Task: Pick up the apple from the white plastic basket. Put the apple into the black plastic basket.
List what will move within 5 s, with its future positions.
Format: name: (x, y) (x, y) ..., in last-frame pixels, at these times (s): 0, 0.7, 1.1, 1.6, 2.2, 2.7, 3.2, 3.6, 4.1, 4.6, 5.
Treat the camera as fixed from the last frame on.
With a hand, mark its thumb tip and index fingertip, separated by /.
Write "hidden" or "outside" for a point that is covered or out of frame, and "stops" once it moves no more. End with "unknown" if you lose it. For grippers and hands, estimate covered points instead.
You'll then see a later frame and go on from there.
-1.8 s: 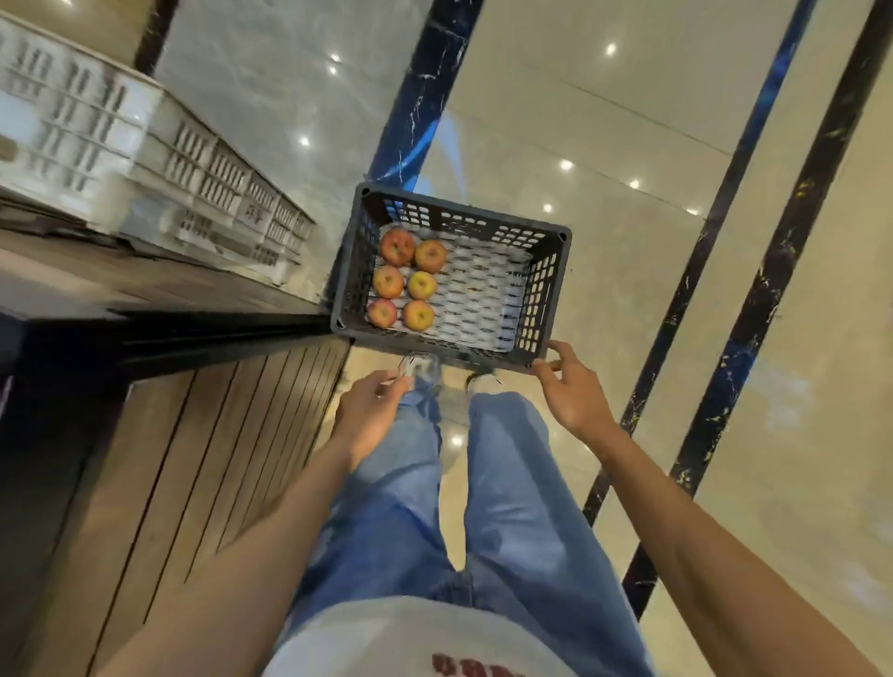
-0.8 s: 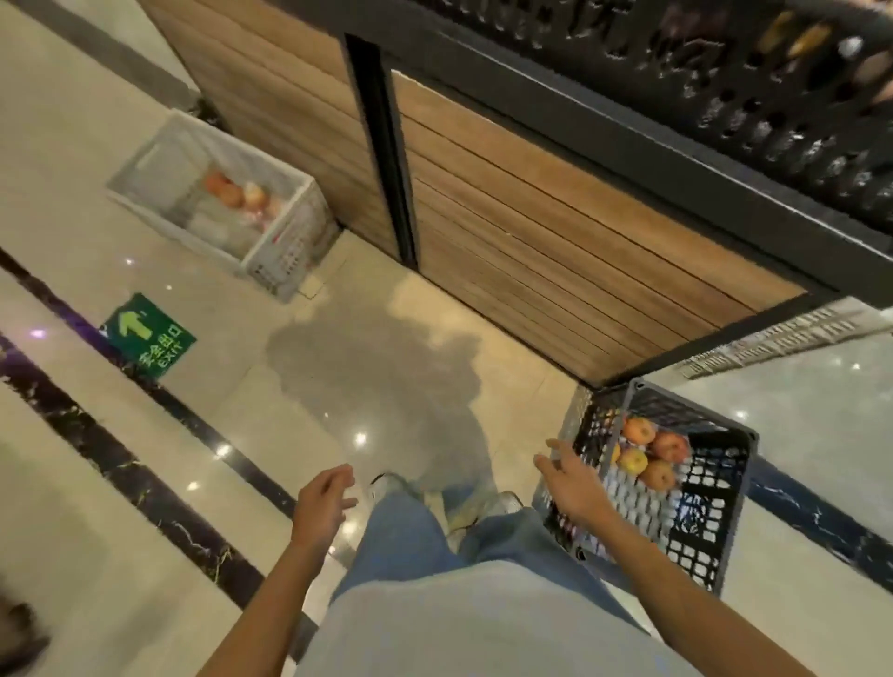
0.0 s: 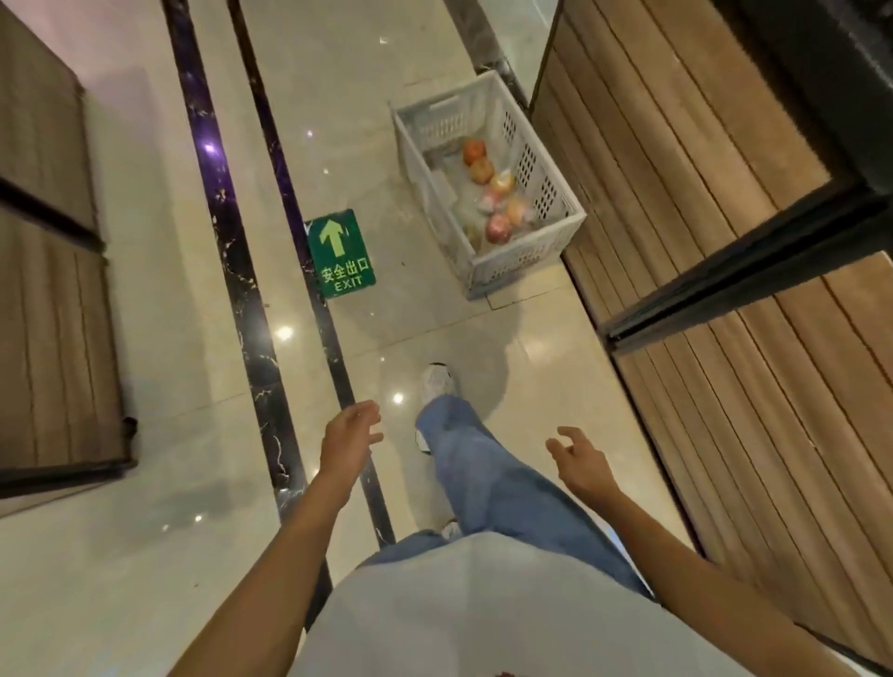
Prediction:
unwrapped pink-yellow apple: (481, 170) (481, 170) (481, 170) (481, 170) (481, 170) (483, 173) (461, 164) (467, 137) (459, 149) (448, 148) (446, 135)
plastic-wrapped red apple: (490, 202) (490, 202) (490, 202) (490, 202) (490, 202) (489, 201) (472, 173) (484, 167) (472, 161) (459, 160) (464, 163)
left hand: (372, 402)/(374, 402) (235, 211)/(242, 224) (299, 52)/(306, 67) (404, 32)/(407, 40) (473, 157)/(479, 147) (477, 177)/(486, 160) (465, 151)/(460, 162) (461, 115)/(468, 142) (457, 145)/(467, 146) (442, 154)/(457, 134) (443, 141)/(454, 119)
right hand: (548, 441)/(556, 435) (408, 181)/(420, 187) (414, 134)/(426, 152) (450, 116)/(457, 133) (475, 181)/(492, 181) (472, 196)/(497, 199) (482, 162)/(471, 175) (493, 161)/(487, 169) (483, 155)/(473, 169) (469, 155)/(459, 172) (476, 164)/(464, 173)

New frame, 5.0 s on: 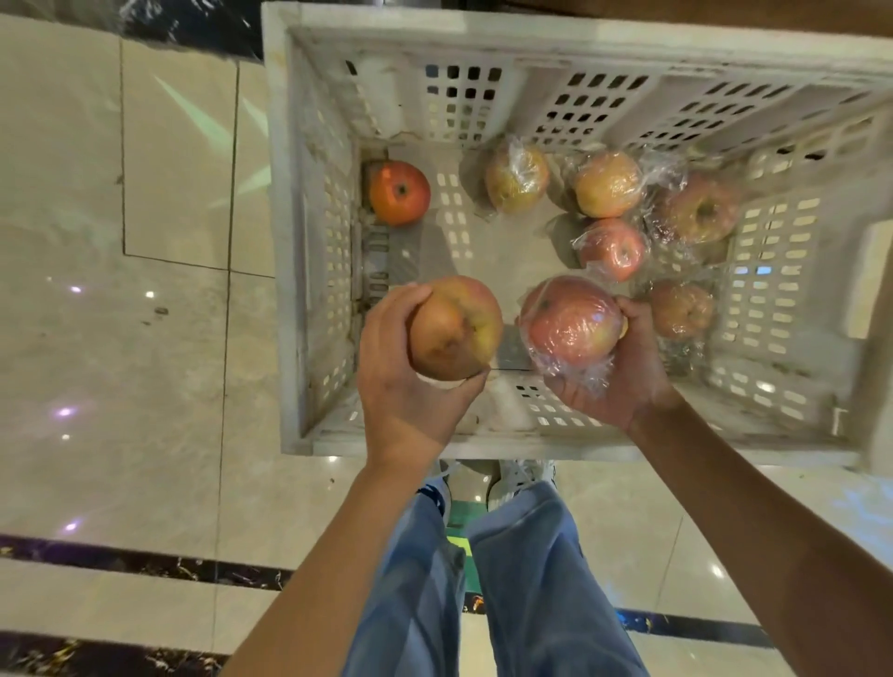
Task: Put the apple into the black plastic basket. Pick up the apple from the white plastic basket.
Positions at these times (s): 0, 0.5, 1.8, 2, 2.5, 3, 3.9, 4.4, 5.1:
unwrapped pink-yellow apple: (455, 328) (415, 325) (415, 304) (409, 306) (401, 315) (403, 312) (370, 338) (356, 341) (370, 316)
unwrapped red-orange apple: (398, 193) (398, 193) (398, 193) (398, 193) (398, 193) (391, 193) (554, 298) (574, 283) (588, 284)
plastic-wrapped red apple: (571, 324) (611, 311) (534, 303) (525, 304) (512, 313) stops
left hand: (491, 363)/(429, 287) (469, 358)/(385, 288) (396, 280)/(418, 314) (392, 284)/(417, 320) (380, 285)/(410, 321) (391, 282)/(407, 315) (340, 300)/(375, 341) (323, 305)/(362, 343) (336, 277)/(386, 325)
right hand: (602, 292)/(533, 301) (667, 292)/(575, 294) (511, 327)/(534, 281) (511, 329)/(528, 283) (477, 310)/(511, 271) (388, 229)/(386, 159) (594, 278)/(498, 287) (602, 245)/(487, 282) (608, 238)/(487, 275)

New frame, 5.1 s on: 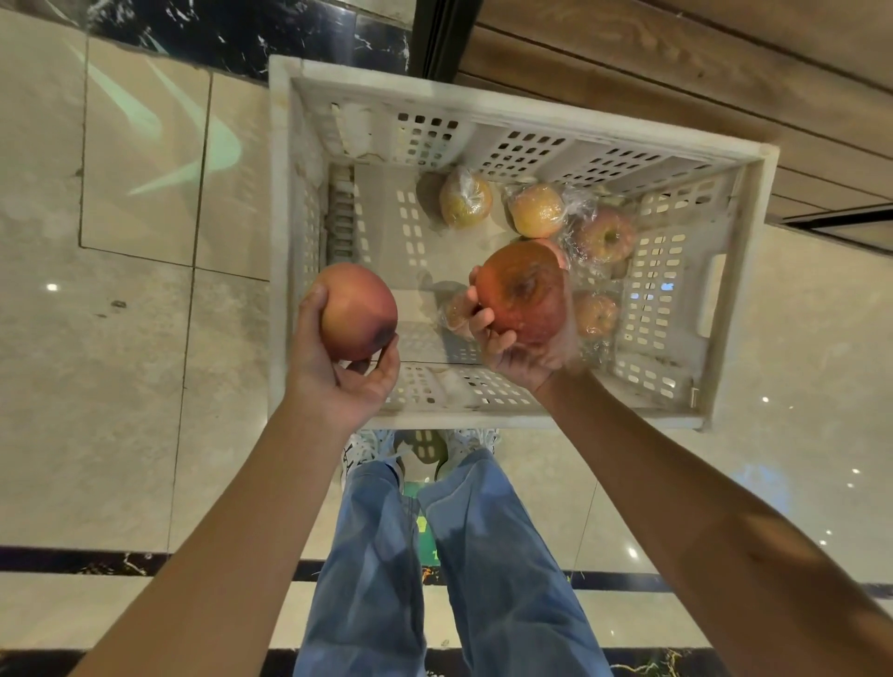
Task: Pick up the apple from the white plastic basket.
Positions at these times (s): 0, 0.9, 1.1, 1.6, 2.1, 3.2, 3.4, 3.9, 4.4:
unwrapped pink-yellow apple: (354, 311) (374, 342) (443, 454) hidden hidden outside outside outside outside
unwrapped red-orange apple: (520, 292) (565, 342) (707, 470) hidden hidden outside outside outside outside
left hand: (333, 279)/(364, 320) (364, 300)/(353, 332) (442, 383)/(418, 404) unknown
right hand: (534, 261)/(451, 283) (563, 292)/(543, 330) (700, 378)/(611, 413) unknown

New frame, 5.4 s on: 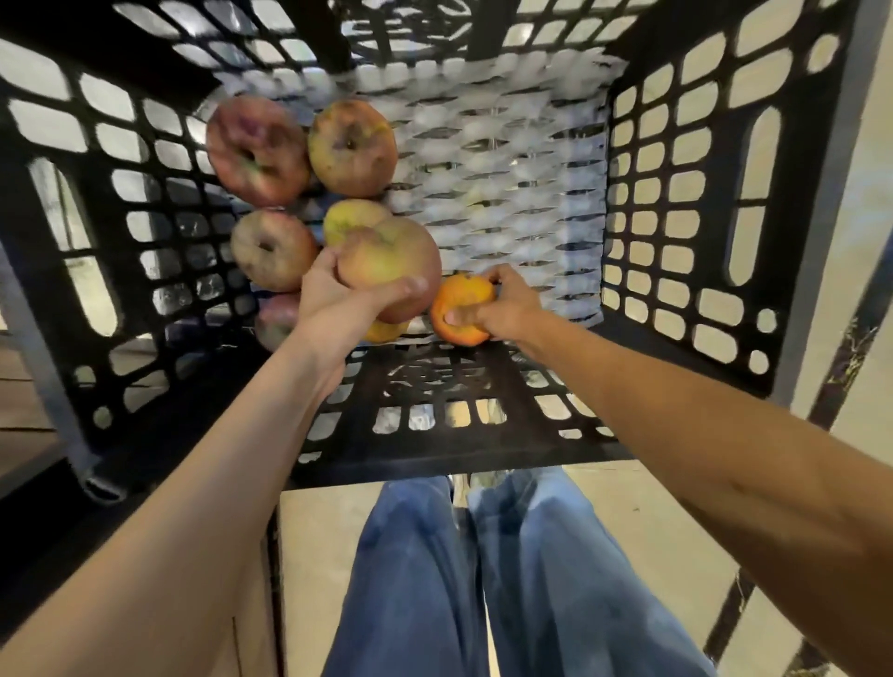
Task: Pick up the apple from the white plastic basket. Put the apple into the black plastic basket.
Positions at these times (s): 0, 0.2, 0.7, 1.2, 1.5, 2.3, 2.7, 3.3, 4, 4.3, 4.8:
unwrapped pink-yellow apple: (389, 268) (375, 257) (364, 254) (442, 227) (459, 212) (468, 213) (469, 217) (469, 217) (469, 217) (469, 217) hidden
left hand: (423, 277)/(373, 242) (411, 263)/(350, 239) (401, 264)/(332, 231) (466, 267)/(428, 182) (483, 247)/(448, 159) (472, 229)/(431, 153) (474, 478)/(427, 388) unknown
right hand: (442, 313)/(475, 283) (448, 314)/(477, 280) (455, 322)/(482, 268) (498, 347)/(512, 332) (501, 359)/(512, 351) (521, 362)/(535, 345) (632, 565)/(630, 450) unknown

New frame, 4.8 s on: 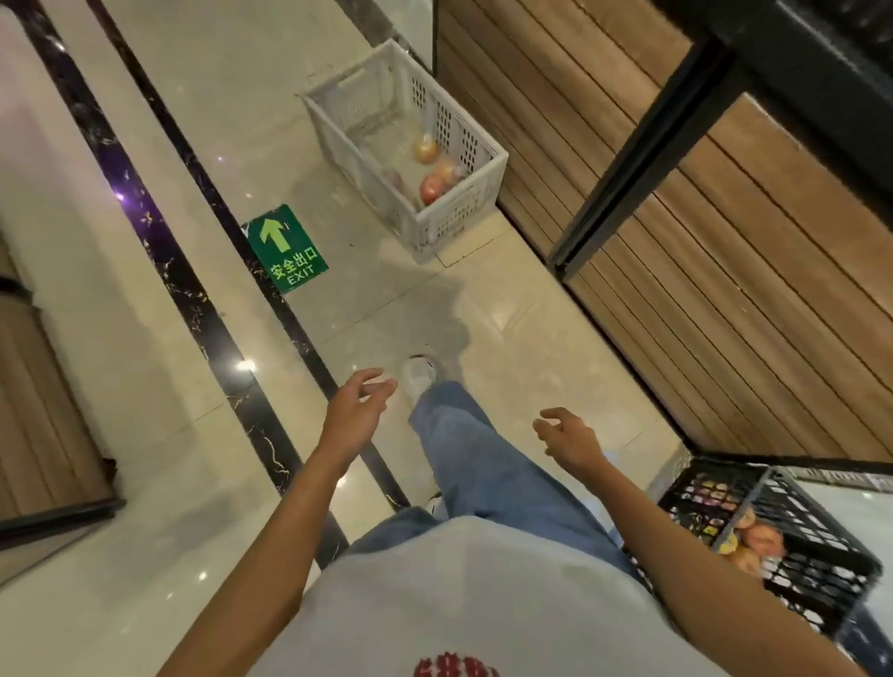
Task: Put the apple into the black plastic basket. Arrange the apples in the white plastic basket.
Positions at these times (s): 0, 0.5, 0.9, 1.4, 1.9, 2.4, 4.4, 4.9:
plastic-wrapped red apple: hidden (390, 182) (390, 182) (390, 182) (390, 182) (390, 185) (360, 143) (352, 170)
plastic-wrapped yellow apple: hidden (403, 199) (403, 199) (403, 199) (403, 199) (402, 203) (401, 154) (403, 169)
left hand: (393, 378)/(387, 370) (232, 250)/(233, 255) (158, 116)/(163, 124) (264, 0)/(271, 6) (365, 106)/(368, 105) (388, 181)/(395, 177) (373, 130)/(359, 123) (362, 157)/(352, 148)
right hand: (534, 423)/(538, 420) (370, 206)/(380, 214) (306, 110)/(319, 124) (341, 75)/(349, 91) (386, 138)/(398, 144) (388, 198)/(412, 199) (402, 125)/(392, 142) unknown

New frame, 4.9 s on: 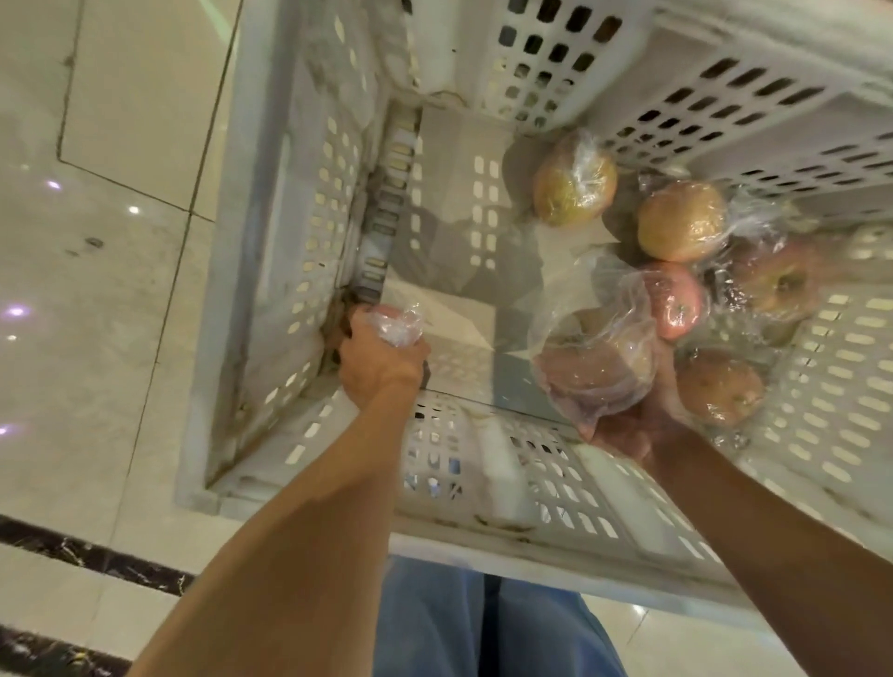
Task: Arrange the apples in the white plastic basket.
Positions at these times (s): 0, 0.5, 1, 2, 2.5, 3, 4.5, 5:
plastic-wrapped red apple: (391, 331) (401, 339) (402, 351) stops
plastic-wrapped yellow apple: (617, 352) (592, 339) (511, 289) (398, 270) (392, 259) stops
plastic-wrapped yellow-orange apple: (573, 181) (573, 181) (573, 181) (573, 181) (573, 181) (580, 186) hidden (546, 199)
plastic-wrapped pink apple: (670, 300) (670, 300) (670, 300) (670, 300) (670, 300) (656, 291) (689, 284) (699, 290)
left hand: (427, 336)/(374, 314) (444, 369)/(376, 313) (331, 385)/(332, 315) (307, 376)/(300, 310) (550, 258)/(551, 177) (608, 238)/(576, 138) unknown

